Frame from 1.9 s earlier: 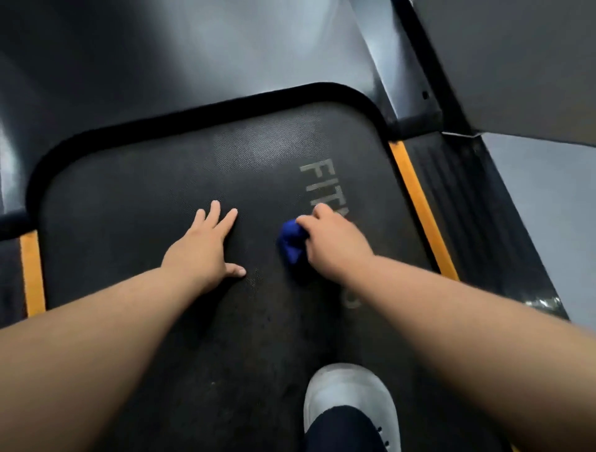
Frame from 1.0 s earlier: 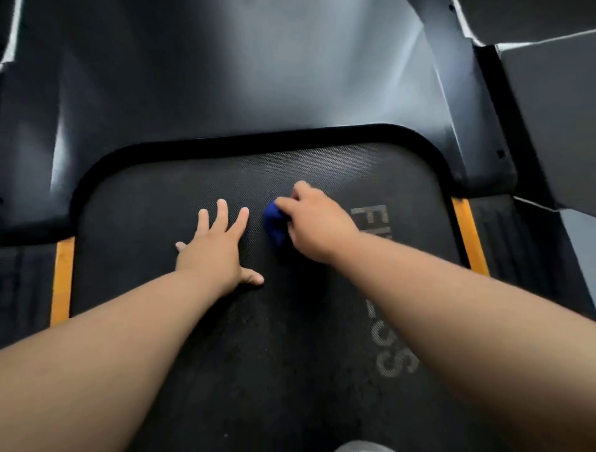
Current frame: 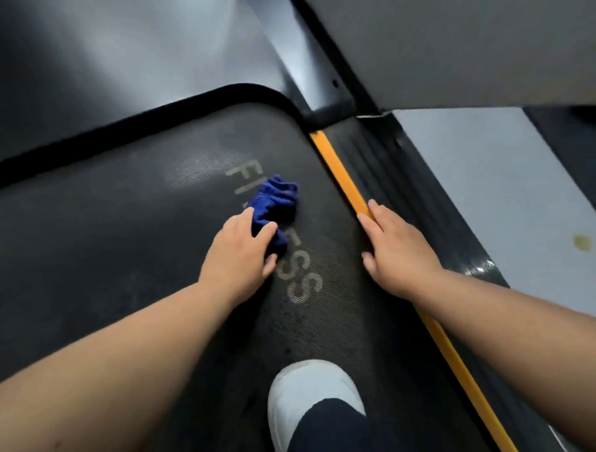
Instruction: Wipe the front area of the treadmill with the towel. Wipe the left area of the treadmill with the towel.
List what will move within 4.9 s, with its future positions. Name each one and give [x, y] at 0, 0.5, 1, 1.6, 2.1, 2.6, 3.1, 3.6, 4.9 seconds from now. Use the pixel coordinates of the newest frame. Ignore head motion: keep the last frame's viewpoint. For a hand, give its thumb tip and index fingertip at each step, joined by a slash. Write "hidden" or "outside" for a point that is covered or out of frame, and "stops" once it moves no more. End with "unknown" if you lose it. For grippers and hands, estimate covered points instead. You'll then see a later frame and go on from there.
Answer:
blue towel: [273, 207] [357, 252] [323, 229] [348, 224] [348, 237] [344, 288] [329, 290] [305, 275] [270, 331]
left hand: [272, 265]/[267, 232] [334, 275]/[343, 242] [344, 249]/[328, 242] [333, 237]/[339, 201] [339, 244]/[347, 221] [328, 294]/[342, 277] [309, 296]/[323, 278] [291, 277]/[302, 264] [254, 339]/[264, 336]
right hand: [360, 253]/[358, 208] [384, 246]/[382, 200] [385, 244]/[383, 202] [390, 254]/[385, 205] [395, 261]/[386, 209] [387, 262]/[384, 208] [369, 264]/[352, 215] [348, 286]/[331, 236] [309, 288]/[289, 233]

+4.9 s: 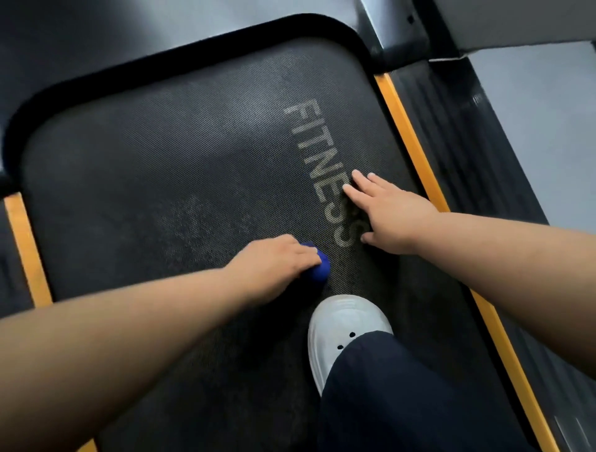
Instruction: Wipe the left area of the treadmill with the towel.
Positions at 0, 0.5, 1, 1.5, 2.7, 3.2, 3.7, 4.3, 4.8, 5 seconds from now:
blue towel: [317, 266] [333, 238] [351, 184] [325, 265] [271, 232] [252, 236] [249, 273] [229, 269] [197, 265] [185, 210]
left hand: [302, 269]/[309, 270] [318, 242]/[329, 231] [339, 190]/[351, 176] [268, 209]/[259, 177] [187, 264]/[134, 208] [189, 274]/[137, 209] [191, 274]/[135, 224] [189, 316]/[144, 263] [162, 303]/[123, 259] [161, 303]/[101, 258]
right hand: [357, 233]/[343, 177] [385, 228]/[372, 171] [404, 234]/[400, 182] [335, 275]/[319, 246] [288, 263]/[253, 212] [267, 278]/[248, 246] [274, 295]/[246, 274] [248, 276]/[227, 263] [224, 272]/[194, 261] [194, 232]/[178, 197]

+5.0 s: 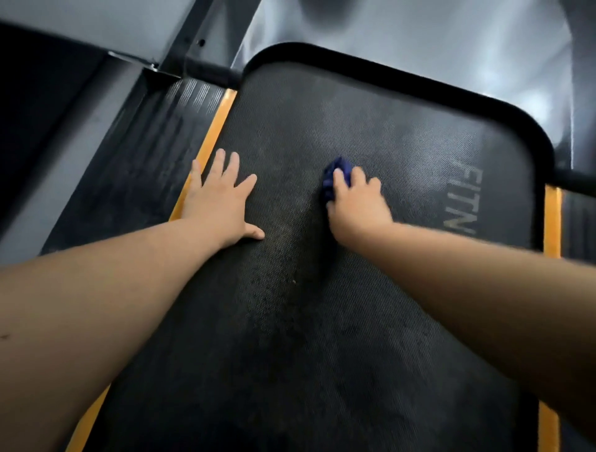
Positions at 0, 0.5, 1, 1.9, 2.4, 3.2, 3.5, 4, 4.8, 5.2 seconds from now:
blue towel: [337, 179] [308, 198] [283, 238] [265, 214] [246, 211] [244, 169] [226, 208] [214, 199] [221, 161] [196, 213]
left hand: [267, 232]/[255, 169] [263, 228]/[252, 171] [240, 223]/[239, 170] [183, 188]/[188, 158] [181, 190]/[186, 157] [170, 195]/[188, 158] [183, 188]/[190, 154] [181, 191]/[187, 156] [177, 196]/[182, 151] [174, 200]/[184, 162]
right hand: [330, 199]/[338, 167] [320, 215]/[309, 182] [300, 256]/[282, 230] [278, 233]/[265, 210] [261, 222]/[247, 202] [262, 179]/[243, 155] [243, 225]/[225, 209] [234, 218]/[217, 199] [235, 175]/[226, 146] [209, 216]/[188, 198]

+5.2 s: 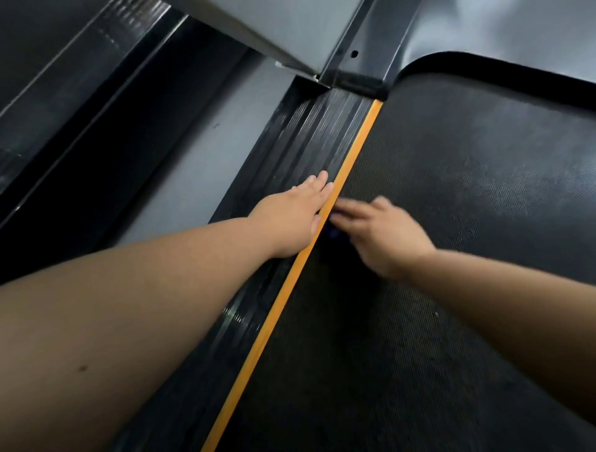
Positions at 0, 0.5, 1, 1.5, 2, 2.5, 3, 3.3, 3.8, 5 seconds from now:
blue towel: [335, 225] [366, 218] [333, 261] [332, 250] [354, 257] [350, 331] [323, 335] [369, 270] [387, 280] [407, 331]
left hand: [319, 210]/[333, 172] [319, 209]/[335, 172] [317, 215]/[335, 176] [314, 214]/[331, 178] [356, 270]/[374, 212] [341, 332]/[340, 327] [283, 344]/[314, 325] [345, 280]/[370, 256] [363, 289]/[377, 274] [386, 344]/[404, 325]
right hand: [349, 230]/[327, 208] [380, 214]/[359, 192] [335, 280]/[310, 251] [335, 271]/[347, 215] [393, 248]/[380, 207] [432, 261]/[435, 224] [435, 262]/[441, 227] [430, 268]/[437, 231] [434, 269]/[437, 233] [465, 251]/[445, 234]

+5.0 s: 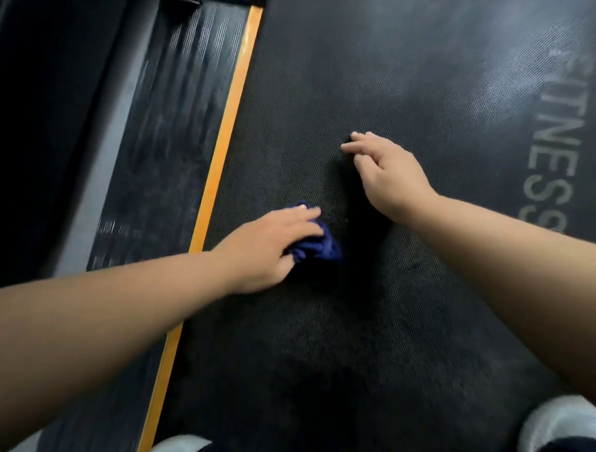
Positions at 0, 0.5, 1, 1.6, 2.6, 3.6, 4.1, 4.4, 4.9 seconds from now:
blue towel: [315, 240] [297, 206] [371, 178] [310, 232] [303, 266] [445, 230] [488, 247] [303, 287] [312, 277]
left hand: [291, 256]/[316, 237] [241, 200]/[253, 176] [266, 213]/[304, 167] [282, 198]/[328, 168] [340, 187]/[359, 154] [330, 183]/[354, 155] [330, 193]/[351, 155] [374, 178]/[400, 154] [371, 185]/[399, 156]
right hand: [361, 152]/[345, 141] [312, 211]/[292, 198] [376, 190]/[367, 167] [306, 238]/[320, 218] [303, 279]/[308, 263] [439, 248]/[455, 223] [487, 270]/[498, 241] [311, 302]/[295, 285] [323, 295]/[307, 271]

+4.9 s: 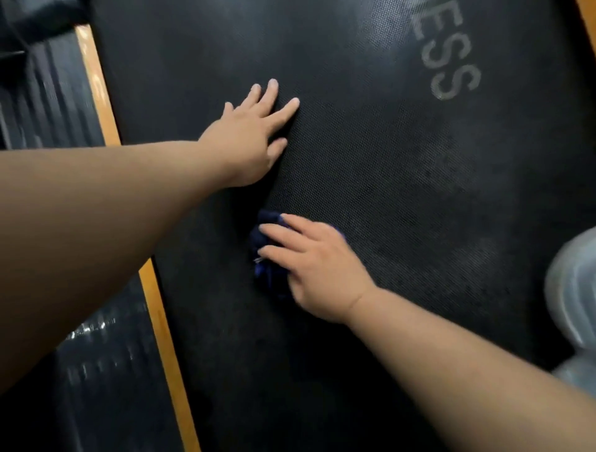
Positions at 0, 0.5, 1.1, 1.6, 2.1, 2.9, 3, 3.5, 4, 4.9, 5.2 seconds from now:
blue towel: [272, 253] [338, 217] [393, 219] [394, 194] [427, 170] [361, 242] [387, 215] [471, 147] [457, 171] [484, 176] [512, 194]
left hand: [283, 138]/[295, 97] [318, 163]/[332, 99] [340, 218]/[373, 131] [328, 218]/[358, 129] [329, 217]/[355, 131] [328, 205]/[355, 128] [327, 205]/[352, 130] [375, 201]/[364, 115] [392, 201]/[372, 111] [437, 206]/[431, 121] [435, 204]/[432, 119]
right hand: [288, 265]/[266, 251] [351, 234]/[326, 209] [412, 233]/[386, 206] [412, 205]/[385, 191] [447, 175]/[424, 165] [380, 253]/[357, 241] [412, 221]/[384, 211] [485, 164]/[462, 149] [479, 181]/[455, 161] [507, 188]/[486, 163] [525, 214]/[510, 180]

